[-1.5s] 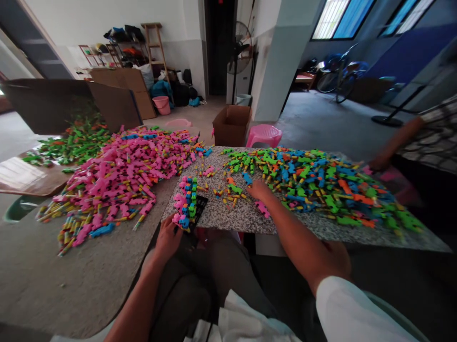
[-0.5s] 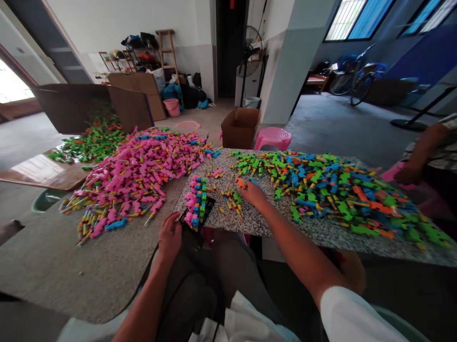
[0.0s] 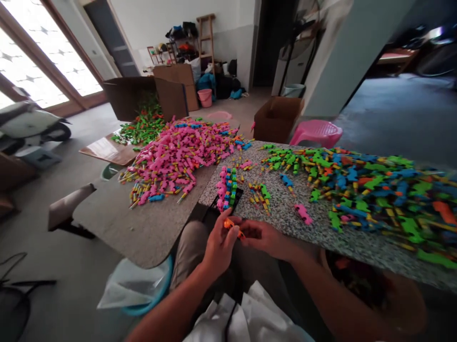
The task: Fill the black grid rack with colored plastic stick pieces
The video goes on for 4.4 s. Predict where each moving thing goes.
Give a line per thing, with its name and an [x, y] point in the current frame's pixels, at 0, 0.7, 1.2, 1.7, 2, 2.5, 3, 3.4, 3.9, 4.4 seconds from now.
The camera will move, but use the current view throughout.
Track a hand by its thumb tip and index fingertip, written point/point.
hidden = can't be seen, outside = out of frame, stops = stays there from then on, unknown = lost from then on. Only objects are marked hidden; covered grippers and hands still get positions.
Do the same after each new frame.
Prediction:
orange plastic stick piece: [230, 224] [222, 235] [223, 236] [226, 243] [227, 243] [229, 246] [234, 247] [261, 179] [240, 176] [236, 177]
small yellow stick tip: hidden [257, 197] [238, 232] [235, 239] [237, 237] [238, 242] [238, 246] [255, 186] hidden hidden
left hand: [235, 228]/[230, 210] [227, 238]/[227, 222] [229, 240]/[229, 221] [233, 247]/[234, 225] [233, 248]/[235, 225] [235, 250]/[237, 230] [233, 253]/[236, 234] [211, 216]/[212, 209] [218, 212]/[220, 207] [218, 213]/[220, 207]
right hand: [243, 239]/[238, 233] [258, 201]/[261, 197] [240, 234]/[241, 231] [239, 241]/[234, 235] [241, 238]/[234, 235] [241, 243]/[234, 239] [241, 249]/[239, 246] [253, 192]/[252, 194] [235, 183]/[237, 186] [233, 185]/[234, 187]

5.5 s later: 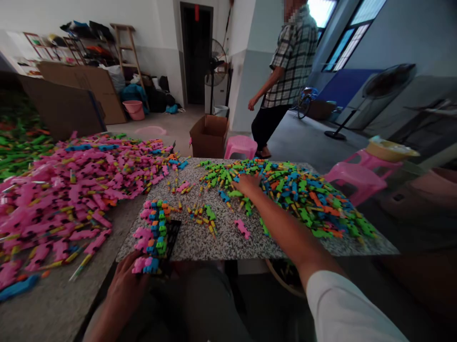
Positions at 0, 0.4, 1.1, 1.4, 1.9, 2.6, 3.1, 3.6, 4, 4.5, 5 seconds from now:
bunch of mixed-color stick pieces: [241, 188] [222, 202] [218, 205] [217, 209] [212, 224] [212, 224] [212, 224] [212, 224] [212, 224] hidden hidden
orange plastic stick piece: hidden hidden hidden hidden [210, 187] [177, 222] [172, 220] stops
orange plastic stick piece: hidden hidden hidden hidden hidden [221, 219] [221, 219] [221, 219] [221, 219] [221, 219] [209, 219]
right hand: [232, 182]/[241, 178] [218, 199]/[223, 191] [223, 191]/[221, 190] unknown

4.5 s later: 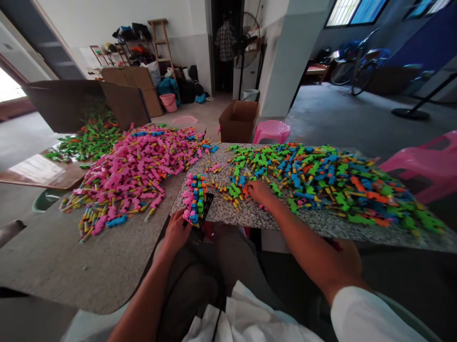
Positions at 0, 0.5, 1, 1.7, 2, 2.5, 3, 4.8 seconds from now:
orange plastic stick piece: [246, 190] [239, 190] [244, 178] [222, 199] [218, 197] [214, 201] [208, 196] hidden
right hand: [250, 188]/[247, 190] [245, 191]/[234, 187] [244, 177]/[245, 178] [211, 204]/[213, 197] [211, 202]/[213, 206] [211, 213]/[209, 213] [204, 208]/[205, 205] unknown

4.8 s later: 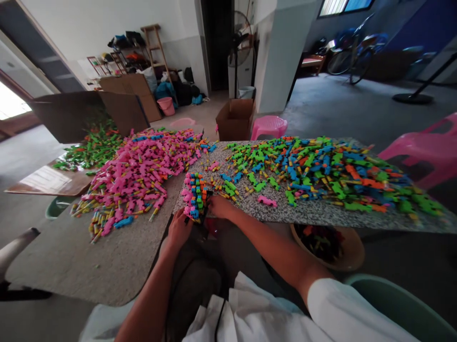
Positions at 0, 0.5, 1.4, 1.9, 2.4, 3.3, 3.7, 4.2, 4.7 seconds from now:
green plastic stick piece: [230, 190] [230, 190] [207, 181] [204, 180] [203, 177] hidden hidden hidden hidden
green plastic stick piece: hidden hidden [231, 185] [231, 185] [231, 185] [217, 188] [210, 185] [206, 186] [206, 185]

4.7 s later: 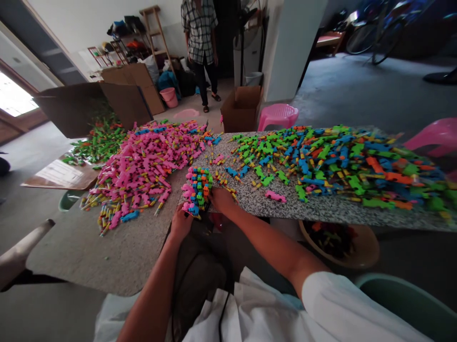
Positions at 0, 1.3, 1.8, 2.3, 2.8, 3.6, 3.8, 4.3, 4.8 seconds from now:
blue plastic stick piece: [232, 172] [232, 172] [232, 172] [232, 172] [231, 167] [215, 176] [212, 179] [208, 177] hidden
left hand: [193, 211]/[193, 204] [193, 211]/[194, 205] [193, 211]/[193, 205] [193, 211]/[193, 205] [192, 211]/[192, 203] [192, 211]/[191, 202] [191, 212]/[190, 202] [191, 212]/[195, 206] [212, 213]/[211, 205]
right hand: [209, 194]/[211, 194] [253, 186]/[256, 187] [254, 189]/[256, 185] [244, 180]/[245, 180] [233, 178]/[234, 180] [214, 186]/[215, 184] [212, 187]/[212, 183] [219, 194]/[218, 195] [220, 206]/[222, 199]

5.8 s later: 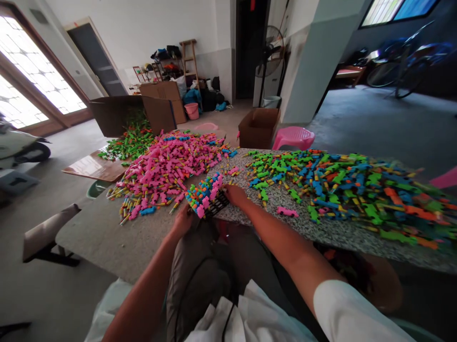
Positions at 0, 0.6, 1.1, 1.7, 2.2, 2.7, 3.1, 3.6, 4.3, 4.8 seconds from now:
green plastic stick piece: [264, 195] [264, 195] [265, 187] [232, 190] [231, 203] [226, 205] [229, 200] [225, 204] [222, 208] [220, 206]
left hand: [193, 214]/[194, 204] [202, 213]/[203, 213] stops
right hand: [227, 193]/[224, 188] [265, 204]/[270, 205] [259, 201]/[257, 206] [227, 203]/[229, 206] [224, 212]/[222, 213] stops

